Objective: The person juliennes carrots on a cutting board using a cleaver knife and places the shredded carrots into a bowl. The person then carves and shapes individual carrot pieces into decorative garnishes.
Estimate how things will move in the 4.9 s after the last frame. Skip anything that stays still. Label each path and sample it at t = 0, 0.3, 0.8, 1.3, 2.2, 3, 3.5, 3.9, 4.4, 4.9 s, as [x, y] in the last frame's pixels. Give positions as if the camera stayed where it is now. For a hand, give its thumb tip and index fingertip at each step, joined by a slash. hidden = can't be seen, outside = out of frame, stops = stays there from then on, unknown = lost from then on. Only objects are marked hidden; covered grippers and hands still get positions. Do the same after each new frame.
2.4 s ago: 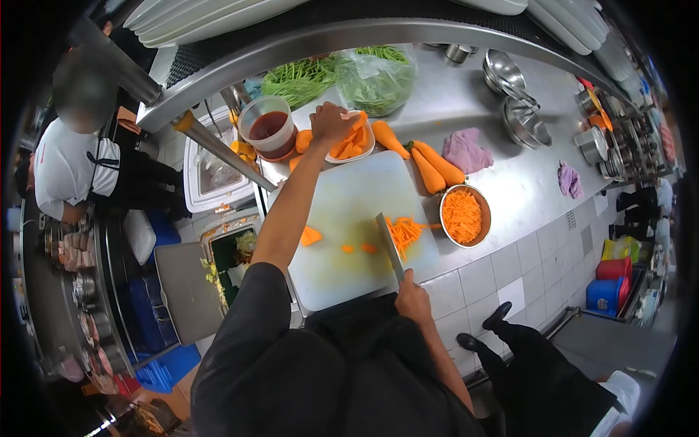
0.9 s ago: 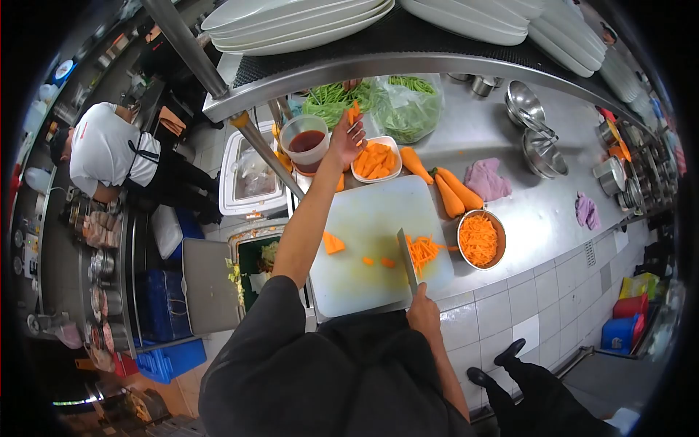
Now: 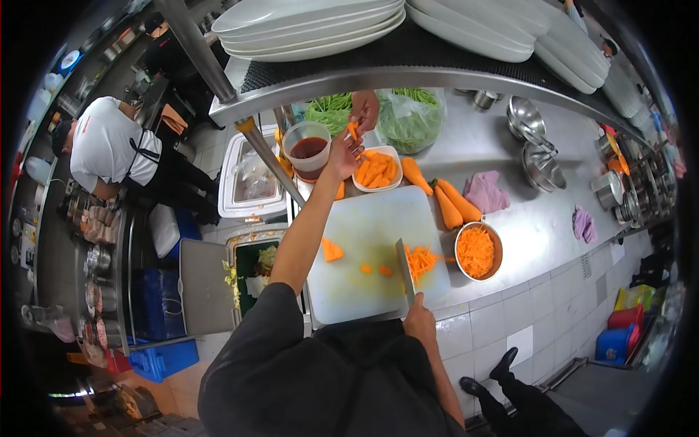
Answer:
carved carrot piece: [353, 129] [354, 102] [354, 102] [354, 102] [354, 102] [354, 102] [354, 102] [354, 102] [354, 102] [360, 154]
small carrot slice: [366, 269] [366, 269] [366, 269] [366, 269] [378, 274] [379, 278] stops
left hand: [347, 125]/[361, 128] [364, 151]/[372, 157] [364, 241]/[364, 237] [369, 275]/[366, 262] [387, 278]/[386, 262] [386, 280]/[387, 275] [363, 165]/[352, 153] [355, 144]/[344, 135] [367, 146]/[361, 130] [365, 146]/[373, 143]
right hand: [411, 311]/[417, 300] [412, 309]/[419, 296] [413, 309]/[418, 298] [411, 306]/[420, 296] [417, 307]/[423, 295] [413, 303]/[422, 293] [411, 305]/[419, 297] [416, 298]/[420, 288] [414, 294]/[422, 288] [412, 293]/[421, 285]

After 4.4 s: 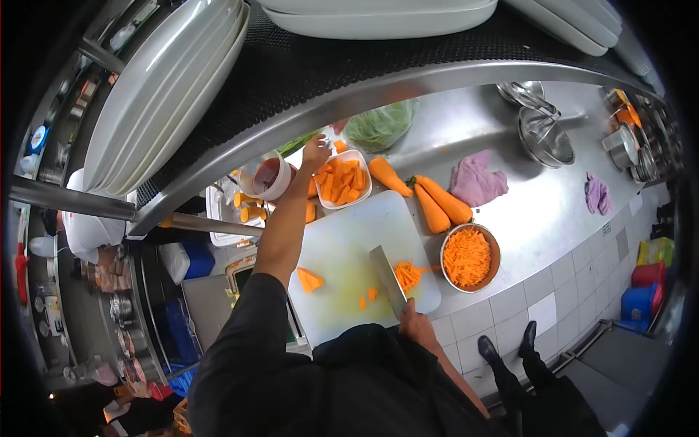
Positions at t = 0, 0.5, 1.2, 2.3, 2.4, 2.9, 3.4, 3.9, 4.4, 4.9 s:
carved carrot piece: [340, 145] [337, 182] [333, 245] [339, 254] stops
left hand: [334, 150]/[324, 133] [330, 151]/[339, 146] [343, 247]/[340, 232] [281, 282]/[277, 275] [265, 286]/[262, 279] [289, 335]/[289, 322] [401, 346]/[403, 337] [298, 371]/[296, 365] [304, 360]/[299, 354] [268, 351]/[268, 348]
right hand: [400, 313]/[409, 305] [398, 311]/[409, 300] [401, 311]/[410, 297] [389, 312]/[394, 301] [389, 309]/[396, 298] [383, 289]/[388, 264] [382, 302]/[387, 291] [393, 299]/[403, 281] [396, 291]/[402, 266] [396, 297]/[405, 280]

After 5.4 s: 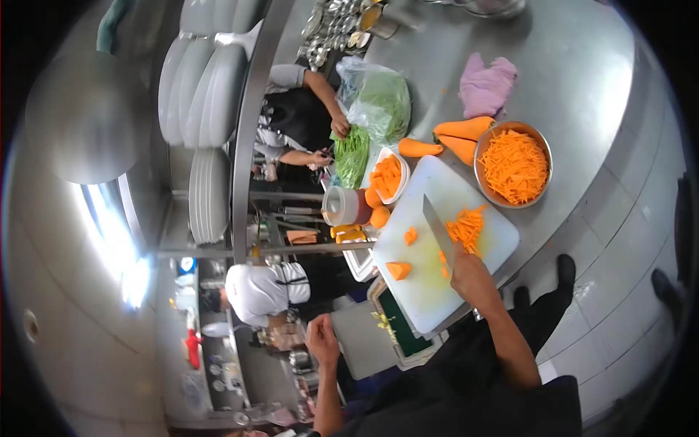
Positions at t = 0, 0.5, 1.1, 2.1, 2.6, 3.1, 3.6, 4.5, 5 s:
steel cleaver knife: [439, 227] [427, 244] [437, 258] [445, 260] [414, 263] [408, 255] [393, 244] [424, 191] [430, 213]
left hand: [326, 316]/[326, 314] [327, 340]/[327, 340] [326, 323]/[325, 321] [344, 317]/[344, 316] [346, 325]/[344, 322] [354, 331]/[354, 329] [313, 290]/[313, 291] [426, 353]/[426, 352] [380, 277]/[376, 270]
right hand: [460, 266]/[459, 249] [447, 272]/[445, 251] [456, 290]/[460, 270] [463, 290]/[466, 271] [433, 287]/[439, 266] [428, 276]/[432, 257] [416, 261]/[415, 245] [448, 216]/[448, 199] [447, 242]/[453, 223]

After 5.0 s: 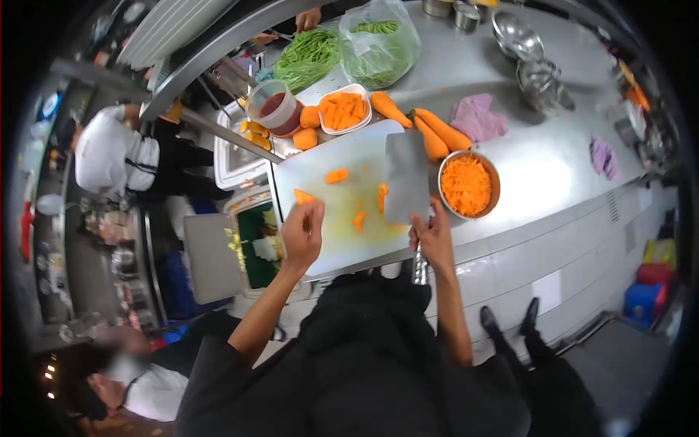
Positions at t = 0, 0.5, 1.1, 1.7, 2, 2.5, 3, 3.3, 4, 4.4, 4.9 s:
steel cleaver knife: [406, 179] [375, 197] [419, 192] [378, 217] [375, 218] [376, 228] [372, 224] stops
left hand: [321, 209]/[316, 199] [360, 195]/[369, 200] [359, 172]/[359, 167] [353, 225]/[355, 218] [360, 223]/[359, 218] [358, 217]/[359, 212] [360, 217]/[362, 210] [358, 218]/[361, 210] stops
right hand: [413, 212]/[419, 198] [371, 229]/[382, 222] [417, 224]/[429, 212] [389, 254]/[396, 236] [387, 255]/[391, 237] [386, 267]/[390, 250] [393, 261]/[394, 244] [391, 254]/[394, 240] [390, 253]/[394, 242] [390, 255]/[394, 243] [394, 260]/[394, 240]

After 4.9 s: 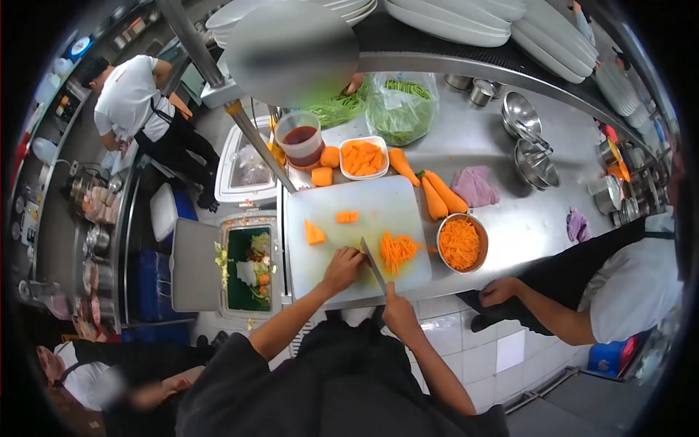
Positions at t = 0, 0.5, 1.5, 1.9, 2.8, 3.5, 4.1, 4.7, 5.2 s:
steel cleaver knife: [374, 265] [377, 264] [377, 265] [377, 264] [379, 264] [380, 270] [383, 267] [393, 267] [361, 261]
carved carrot piece: [346, 217] [346, 217] [346, 217] [346, 217] [346, 217] [346, 217] [346, 217] [335, 187] [311, 172]
left hand: [358, 262]/[365, 256] [343, 254]/[342, 252] [288, 264]/[288, 264] [336, 260]/[334, 258] [360, 259]/[362, 255] [361, 256]/[361, 254] [349, 250]/[350, 246] [336, 196]/[334, 177] [311, 175]/[307, 165]
right hand: [390, 301]/[392, 283] [391, 300]/[393, 284] [395, 303]/[396, 284] [393, 299]/[397, 279] [397, 302]/[397, 288] [396, 300]/[400, 292] [399, 297]/[405, 286] [403, 292]/[410, 280] [375, 287]/[380, 269]

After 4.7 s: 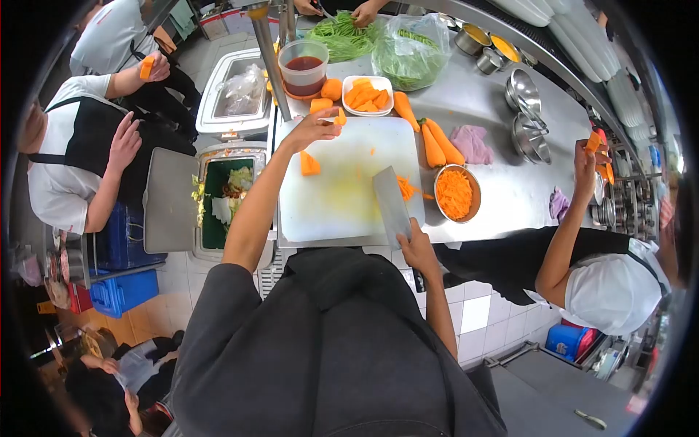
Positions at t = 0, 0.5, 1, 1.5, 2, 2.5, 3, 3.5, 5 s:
steel cleaver knife: [392, 206] [360, 196] [359, 196] [362, 195] [363, 195] [359, 191] [344, 173] stops
carved carrot piece: [337, 118] [315, 99] [311, 105] [317, 78] [324, 54] [316, 97] [283, 157] [286, 156] [289, 116]
left hand: [340, 126]/[337, 108] [317, 101]/[313, 91] [301, 99]/[312, 101] [304, 71]/[316, 70] [317, 57]/[323, 51] [315, 90]/[319, 89] [275, 159]/[278, 152] [282, 158]/[281, 150] [283, 119]/[282, 107]
right hand: [400, 233]/[407, 222] [372, 224]/[378, 207] [369, 224]/[377, 207] [370, 221]/[382, 203] [372, 221]/[382, 204] [365, 216]/[376, 199] [356, 186]/[369, 178] [369, 74]/[374, 74] [443, 112]/[444, 117]

